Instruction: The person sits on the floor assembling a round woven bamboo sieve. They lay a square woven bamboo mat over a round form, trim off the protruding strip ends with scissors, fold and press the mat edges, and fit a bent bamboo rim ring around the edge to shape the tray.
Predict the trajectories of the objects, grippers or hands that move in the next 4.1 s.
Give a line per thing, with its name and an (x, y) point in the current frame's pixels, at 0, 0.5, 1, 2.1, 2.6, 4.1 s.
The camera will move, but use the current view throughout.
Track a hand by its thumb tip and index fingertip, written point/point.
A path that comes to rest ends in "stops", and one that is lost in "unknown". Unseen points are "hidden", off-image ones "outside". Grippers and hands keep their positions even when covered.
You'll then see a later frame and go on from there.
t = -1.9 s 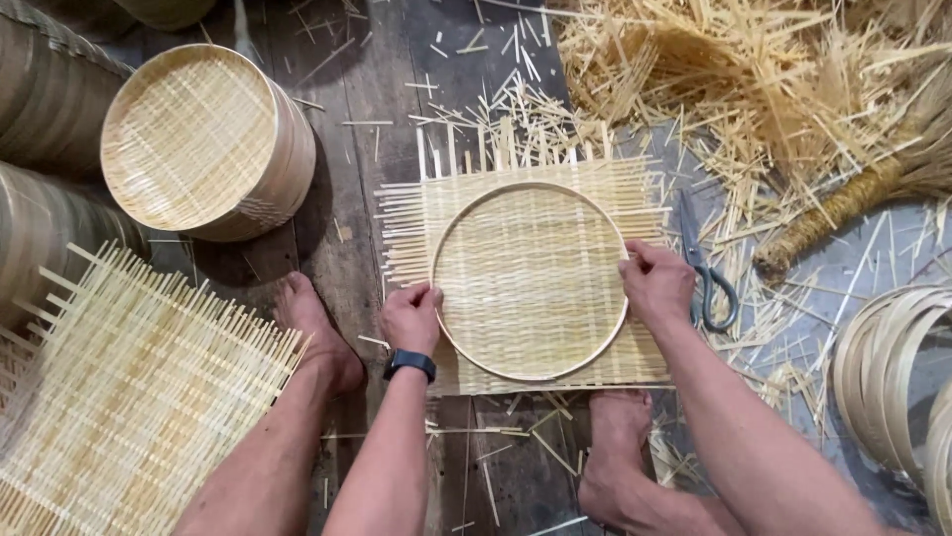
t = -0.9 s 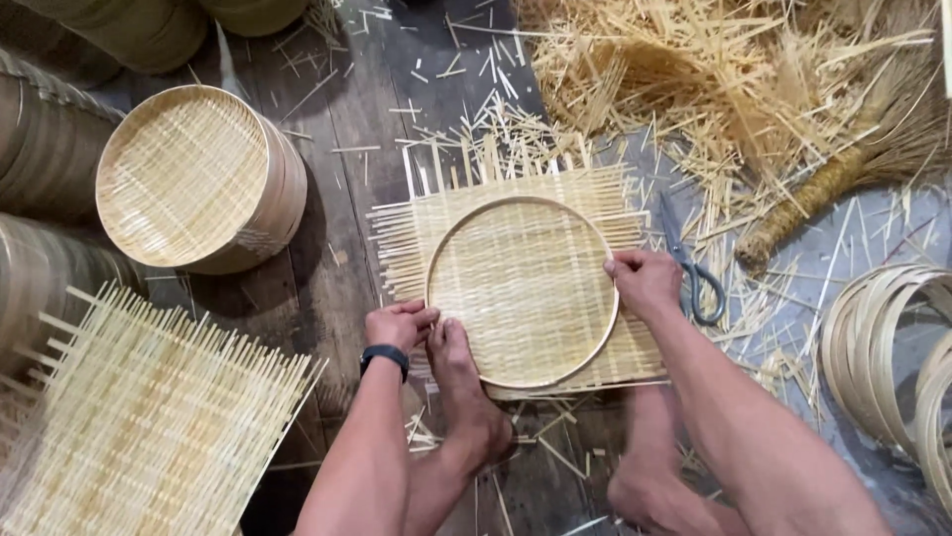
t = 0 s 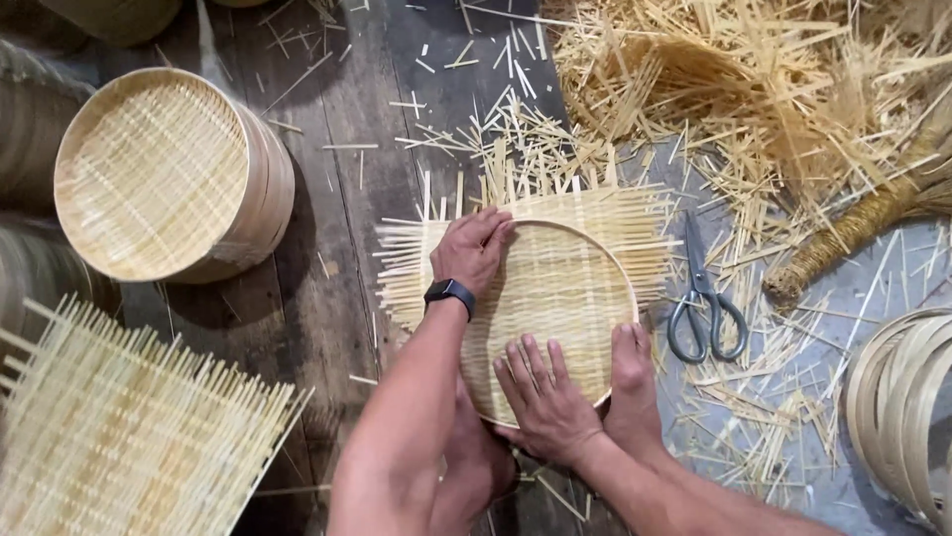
woven bamboo mat: (538, 304) (546, 295) (536, 309) (534, 319) stops
left hand: (508, 230)/(504, 220) (516, 219)/(512, 203) (524, 211)/(521, 220) (528, 210)/(504, 239) (524, 212)/(498, 243) (402, 296)/(388, 287)
right hand: (495, 432)/(500, 362) (485, 424)/(492, 363) (549, 243)/(547, 213) (592, 259)/(598, 271) (599, 248)/(592, 275) (650, 344)/(666, 332)

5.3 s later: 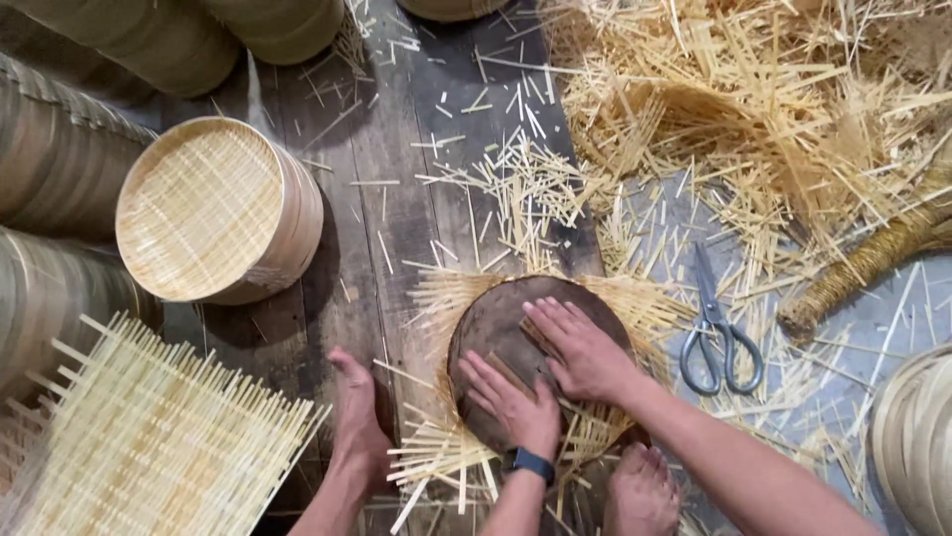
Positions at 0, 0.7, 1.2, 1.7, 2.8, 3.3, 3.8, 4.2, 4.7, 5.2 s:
woven bamboo mat: (533, 372) (543, 357) (542, 339) (542, 346) (546, 365) (544, 357) stops
metal scissors: (716, 325) (716, 325) (701, 340) (664, 363) (649, 315) (648, 312) (642, 302) (643, 303) (645, 336) (650, 313)
round dark wooden form: (538, 365) (545, 354) (542, 338) (542, 346) (550, 365) (545, 357) stops
left hand: (535, 367)/(468, 347) (527, 356)/(504, 293) (568, 375)/(570, 317) (574, 378)/(575, 319) (549, 405)/(588, 358) (573, 303)/(504, 334) (587, 332)/(506, 327) (600, 355)/(523, 322) (601, 363)/(526, 317) (587, 373)/(531, 311)
right hand: (548, 356)/(532, 299) (672, 330)/(678, 313) (711, 391)/(708, 379) (652, 378)/(681, 385) (655, 324)/(677, 304) (636, 318)/(669, 288) (643, 312)/(674, 306) (668, 312)/(671, 310) (647, 350)/(648, 325) (673, 323)/(687, 321)

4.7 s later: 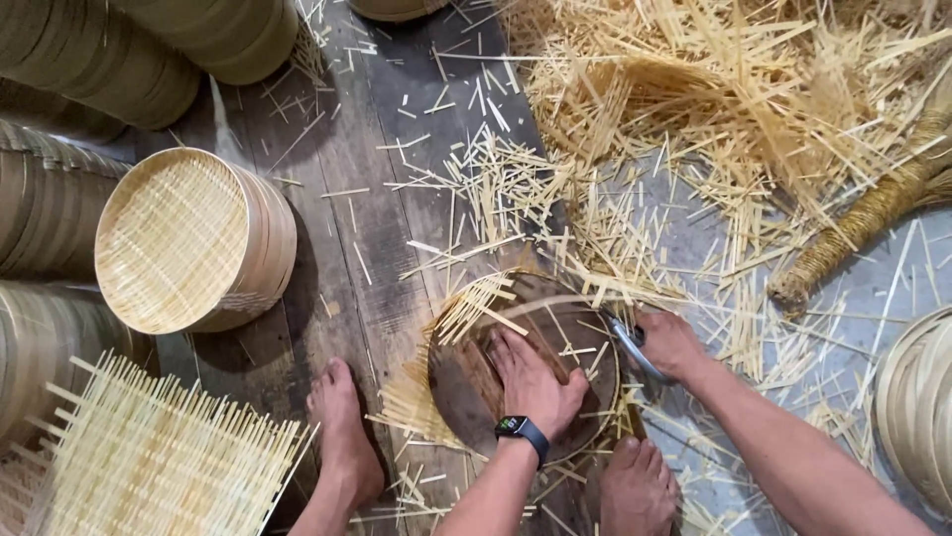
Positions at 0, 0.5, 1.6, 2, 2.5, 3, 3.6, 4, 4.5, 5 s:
metal scissors: (625, 337) (629, 313) (627, 310) (641, 321) (636, 329) (623, 322) (623, 318) (589, 303) (649, 296) (712, 290)
left hand: (578, 371)/(500, 328) (565, 382)/(504, 322) (539, 407)/(550, 342) (527, 411)/(554, 357) (536, 332)/(469, 340) (557, 329)/(470, 338) (571, 362)/(489, 327) (573, 391)/(504, 329) (575, 408)/(510, 317) (551, 293)/(541, 279)
right hand: (629, 350)/(630, 323) (654, 321)/(670, 316) (632, 320)/(659, 299) (637, 325)/(664, 310) (631, 339)/(666, 324) (626, 332)/(654, 301) (634, 333)/(654, 296) (647, 306)/(653, 297) (669, 283)/(676, 275) (602, 374)/(609, 368)

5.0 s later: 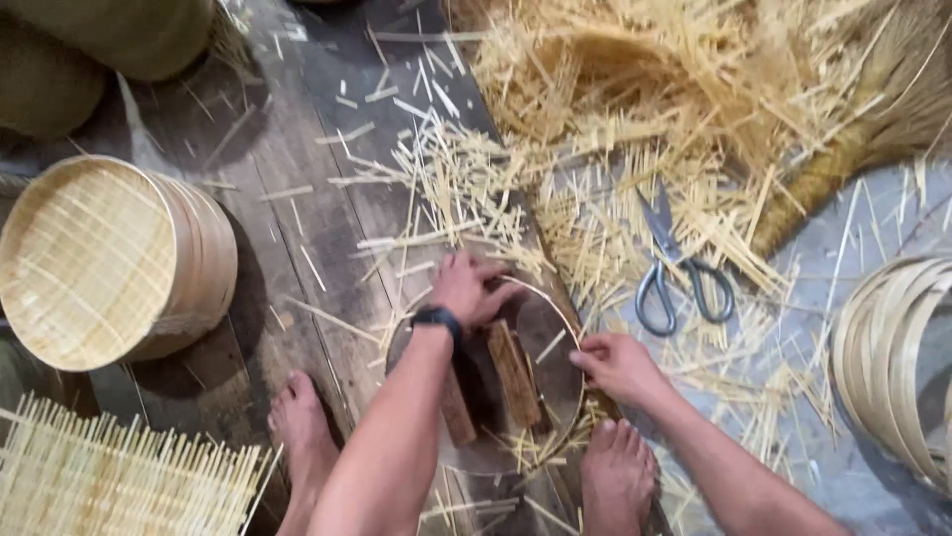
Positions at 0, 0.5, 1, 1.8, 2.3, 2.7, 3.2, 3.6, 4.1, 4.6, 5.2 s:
bamboo rim ring: (485, 375) (483, 382) (483, 374) (502, 367) (502, 365) (501, 359) (497, 375) (494, 367) (495, 362) (499, 339) (470, 360)
metal scissors: (674, 262) (674, 262) (667, 282) (604, 293) (637, 255) (653, 264) stops
round dark wooden form: (485, 377) (483, 383) (483, 374) (502, 367) (502, 365) (500, 359) (496, 376) (492, 366) (495, 359) (500, 334) (481, 337)
left hand: (516, 282)/(505, 268) (508, 297)/(498, 269) (480, 435)/(481, 397) (533, 423)/(509, 382) (509, 354)/(491, 342) (536, 272)/(509, 258) (518, 277)/(504, 264) (409, 320)/(403, 316) (414, 402)/(410, 403) (489, 421)/(485, 431) (459, 414)/(445, 409)
right hand: (575, 359)/(581, 352) (602, 332)/(606, 336) (657, 329)/(672, 314) (636, 300)/(645, 290) (644, 282)/(669, 287) (590, 342)/(592, 337) (589, 351)/(593, 348) (584, 372)/(590, 369) (586, 374)/(590, 374) (593, 341)/(596, 340) (481, 378)/(484, 329)

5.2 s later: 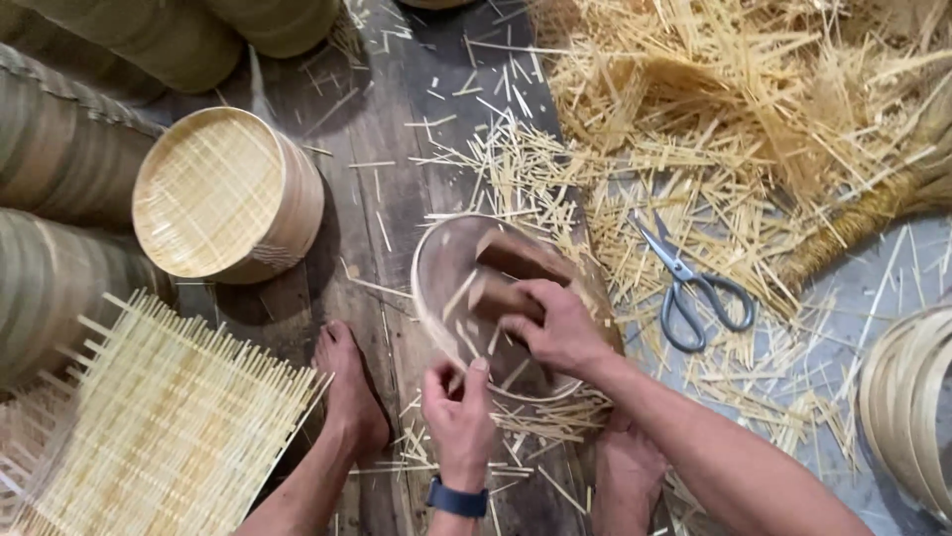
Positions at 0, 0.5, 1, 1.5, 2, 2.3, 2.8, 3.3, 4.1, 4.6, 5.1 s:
woven bamboo mat: (498, 310) (547, 260) (427, 260) (512, 323) (509, 301) (475, 277) (186, 194) (214, 188) stops
bamboo rim ring: (498, 310) (549, 271) (427, 260) (512, 323) (508, 301) (473, 277) (185, 194) (214, 188) stops
round dark wooden form: (509, 307) (557, 305) (558, 346) (545, 342) (531, 339) (522, 337) (522, 337) (522, 337) (522, 337) hidden hidden
woven bamboo mat: (171, 432) (171, 432) (171, 432) (171, 432) (171, 432) (171, 432) (171, 432) (171, 432) (209, 304) (535, 323) (531, 320)
left hand: (481, 360)/(469, 360) (494, 301)/(490, 270) (304, 229)/(320, 280) (426, 243)/(427, 276) (575, 405)/(569, 359) (441, 372)/(450, 356) (221, 259)/(230, 237) (249, 274)/(212, 242) (325, 325)/(330, 331) (367, 333)/(349, 333) (519, 365)/(494, 313)
right hand: (504, 335)/(513, 295) (551, 317)/(546, 301) (583, 396)/(590, 366) (592, 434)/(578, 425) (590, 407)/(580, 406) (596, 416)/(586, 417) (616, 418)/(606, 416) (614, 417)/(606, 415) (611, 396)/(600, 391) (628, 329)/(625, 327) (619, 326)/(626, 316)

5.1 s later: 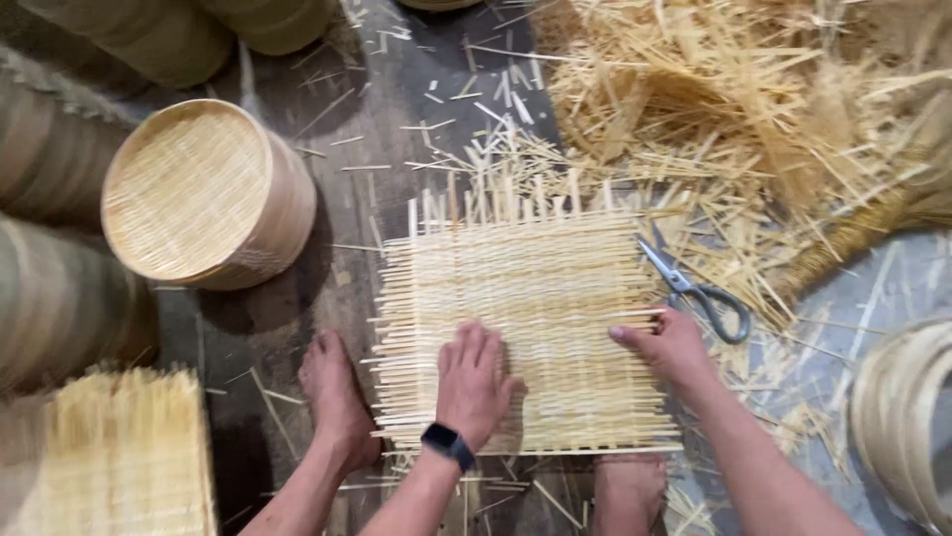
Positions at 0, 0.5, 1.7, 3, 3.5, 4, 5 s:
bamboo rim ring: hidden hidden hidden (673, 240) (588, 357) (542, 281) (526, 331)
left hand: (514, 377)/(487, 325) (595, 283)/(617, 267) (558, 312)/(594, 269) (482, 275)/(513, 263) (416, 304)/(451, 302) (520, 361)/(496, 328) (433, 342)/(423, 335)
right hand: (612, 336)/(619, 325) (606, 383)/(633, 362) (680, 389)/(708, 358) (869, 310)/(836, 325) (718, 247)/(687, 220) (671, 209)/(639, 222) (613, 308)/(612, 279)

